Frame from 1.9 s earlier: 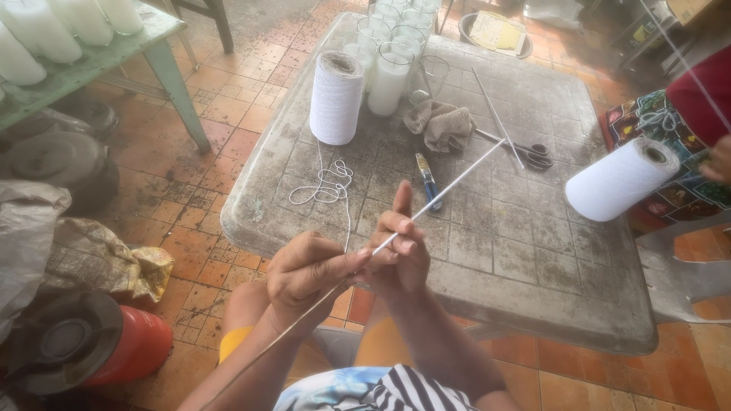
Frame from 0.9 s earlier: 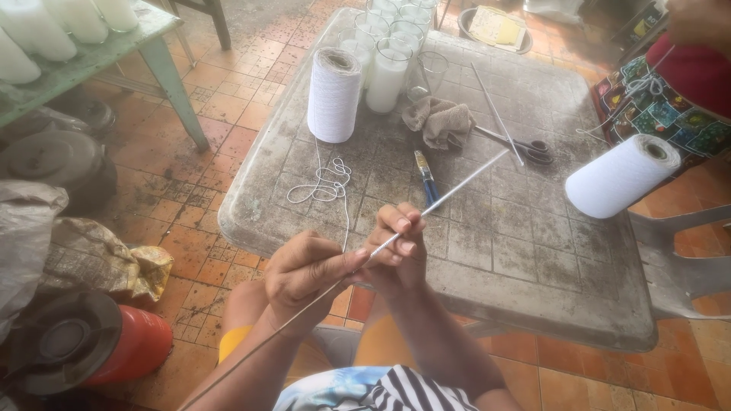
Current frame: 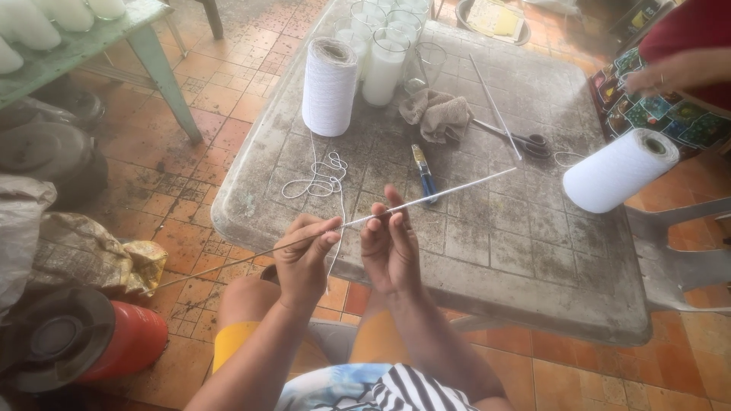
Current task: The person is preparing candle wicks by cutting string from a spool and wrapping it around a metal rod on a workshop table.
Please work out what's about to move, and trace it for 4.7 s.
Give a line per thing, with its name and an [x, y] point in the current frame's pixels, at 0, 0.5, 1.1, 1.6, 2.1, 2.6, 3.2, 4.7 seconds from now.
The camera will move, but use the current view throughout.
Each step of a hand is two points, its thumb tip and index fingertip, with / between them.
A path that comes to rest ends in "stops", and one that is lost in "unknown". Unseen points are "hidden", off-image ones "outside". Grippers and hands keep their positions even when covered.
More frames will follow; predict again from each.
thin rod wrapped in white string: [340, 226] [327, 255] [334, 263] [338, 264] [339, 263] [341, 264] [342, 266] [350, 214]
left hand: [337, 230]/[334, 216] [353, 255]/[353, 239] [357, 264]/[357, 245] [356, 269]/[358, 252] [354, 268]/[356, 252] [357, 268]/[359, 250] [360, 270]/[362, 251] [315, 211]/[317, 207]
right hand: [396, 214]/[390, 200] [412, 224]/[402, 223] [415, 228]/[410, 203] [420, 227]/[411, 201] [418, 230]/[413, 213] [420, 228]/[414, 222] [424, 225]/[411, 224] [342, 240]/[346, 228]

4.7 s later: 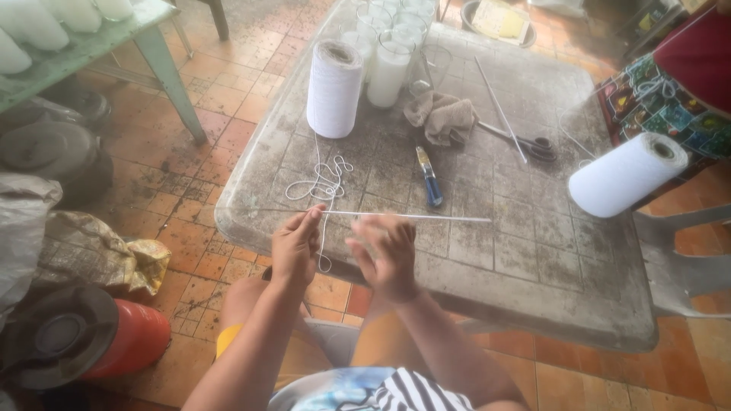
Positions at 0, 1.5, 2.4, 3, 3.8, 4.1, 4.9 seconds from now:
thin rod wrapped in white string: [354, 213] [384, 221] [365, 258] [369, 269] [376, 261] stops
left hand: [319, 210]/[322, 206] [343, 212]/[347, 214] [373, 257]/[375, 248] [381, 265]/[380, 256] [378, 264]/[383, 257] stops
right hand: [347, 240]/[351, 228] [396, 229]/[396, 208] [434, 237]/[424, 232] [438, 241]/[422, 234] [433, 236]/[428, 229] stops

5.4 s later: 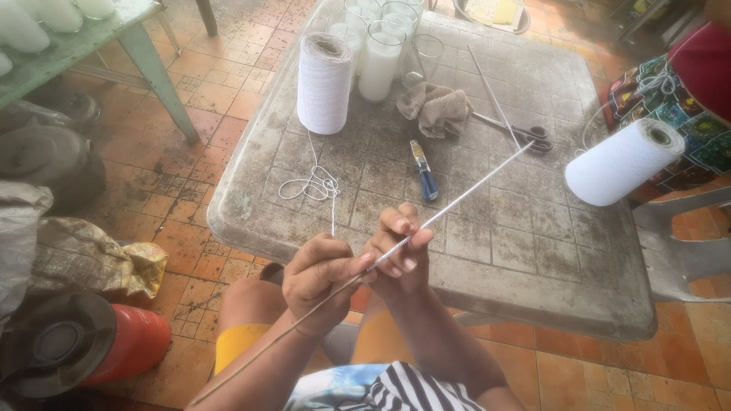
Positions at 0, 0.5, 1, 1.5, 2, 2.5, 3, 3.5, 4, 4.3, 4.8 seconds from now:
thin rod wrapped in white string: [370, 267] [375, 263] [369, 267] [371, 263] [367, 259] [369, 257] [370, 257] [371, 253] [372, 253] [373, 249] [369, 258]
loose white wick string: [319, 186] [316, 188] [314, 192] [312, 191] [310, 190] [312, 189] [311, 192] [307, 192] stops
right hand: [430, 234]/[416, 234] [431, 231]/[422, 229] [430, 227]/[417, 230] [428, 231]/[419, 227] [428, 226]/[413, 225] [426, 222]/[415, 224] [429, 222]/[417, 226] [423, 218]/[413, 220] [420, 218]/[413, 218] [423, 222]/[409, 198] [429, 225]/[417, 219]

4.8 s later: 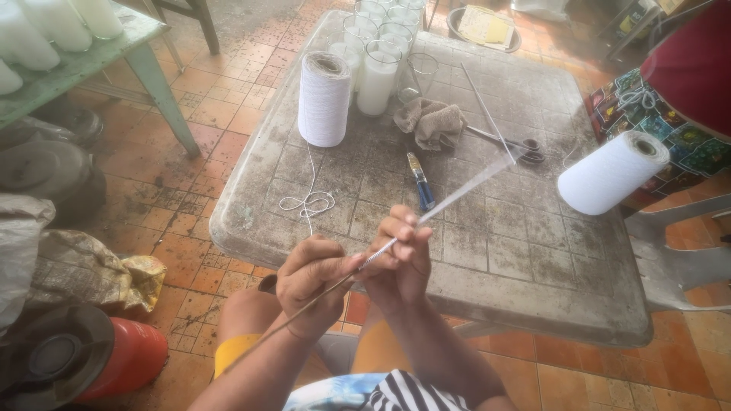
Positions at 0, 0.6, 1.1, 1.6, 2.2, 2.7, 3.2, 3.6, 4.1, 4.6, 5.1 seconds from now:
loose white wick string: [308, 202] [311, 205] [309, 207] [308, 209] [309, 213] [308, 215] [307, 215] [305, 218] [305, 220] [298, 228] [296, 228]
left hand: [365, 267]/[365, 261] [364, 270]/[365, 262] [363, 272]/[364, 264] [362, 269]/[363, 263] [358, 273]/[361, 267] [359, 273]/[361, 267] [354, 270]/[358, 265] [356, 273]/[360, 267] stops
right hand: [426, 231]/[415, 225] [421, 234]/[411, 204] [427, 232]/[417, 226] [423, 227]/[411, 229] [421, 232]/[408, 199] [422, 231]/[412, 202] [421, 226]/[408, 213] [420, 223]/[410, 227] stops

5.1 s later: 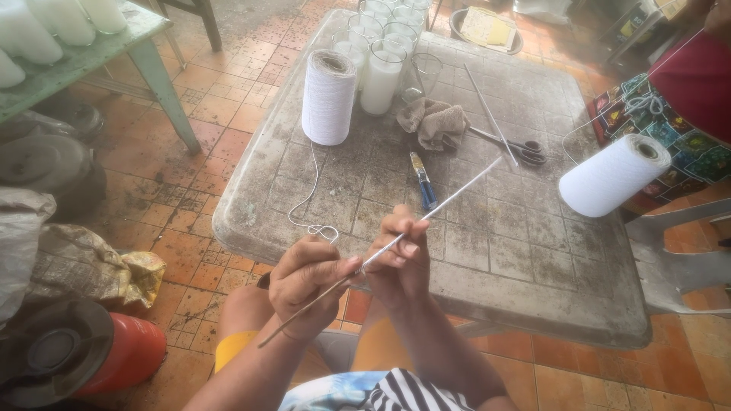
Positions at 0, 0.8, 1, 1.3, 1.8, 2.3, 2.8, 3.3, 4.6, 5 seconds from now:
thin rod wrapped in white string: [379, 252] [382, 249] [385, 243] [386, 245] [395, 213] [383, 209] [371, 208] [379, 226] [428, 222] [413, 223]
loose white wick string: [304, 225] [299, 224] [297, 224] [294, 222] [310, 197] [311, 193] [311, 196] [308, 199] [295, 207] [297, 205]
left hand: [357, 273]/[362, 266] [357, 274]/[361, 268] [354, 271]/[359, 265] [352, 271]/[359, 264] [325, 214]/[329, 225] [307, 200]/[310, 203] [290, 203]/[294, 202] [309, 214]/[311, 222] [353, 239]/[349, 240] [359, 245]/[361, 235]
right hand: [425, 224]/[415, 227] [426, 222]/[416, 225] [426, 225]/[418, 200] [428, 222]/[416, 224] [403, 208]/[396, 212] [417, 208]/[410, 205] [461, 212]/[457, 205] [487, 208]/[496, 199] [425, 223]/[417, 215] [413, 230]/[420, 208]

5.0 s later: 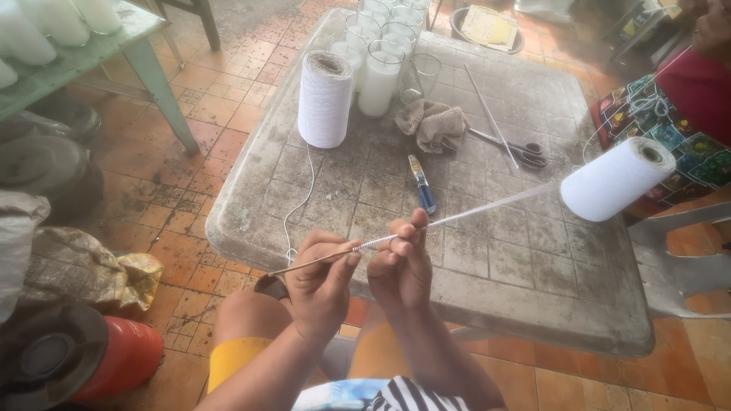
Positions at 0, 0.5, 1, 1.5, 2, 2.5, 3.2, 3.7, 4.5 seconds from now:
thin rod wrapped in white string: [411, 231] [419, 226] [414, 228] [424, 229] [427, 227] [422, 233] [427, 235] [425, 230] [426, 241]
loose white wick string: [290, 213] [292, 213] [294, 212] [296, 212] [299, 213] [305, 212] stops
left hand: [355, 254]/[357, 244] [354, 255]/[356, 248] [357, 259]/[361, 254] [355, 263]/[360, 255] [359, 267]/[364, 259] [361, 267]/[365, 260] [357, 267]/[361, 260] [356, 266]/[360, 260] [360, 276]/[365, 267]
right hand: [411, 237]/[419, 215] [420, 236]/[418, 218] [421, 235]/[416, 220] [426, 237]/[422, 227] [427, 232]/[423, 228] [429, 231]/[421, 230] [437, 238]/[425, 234] [430, 241]/[422, 209] [435, 241]/[420, 245]

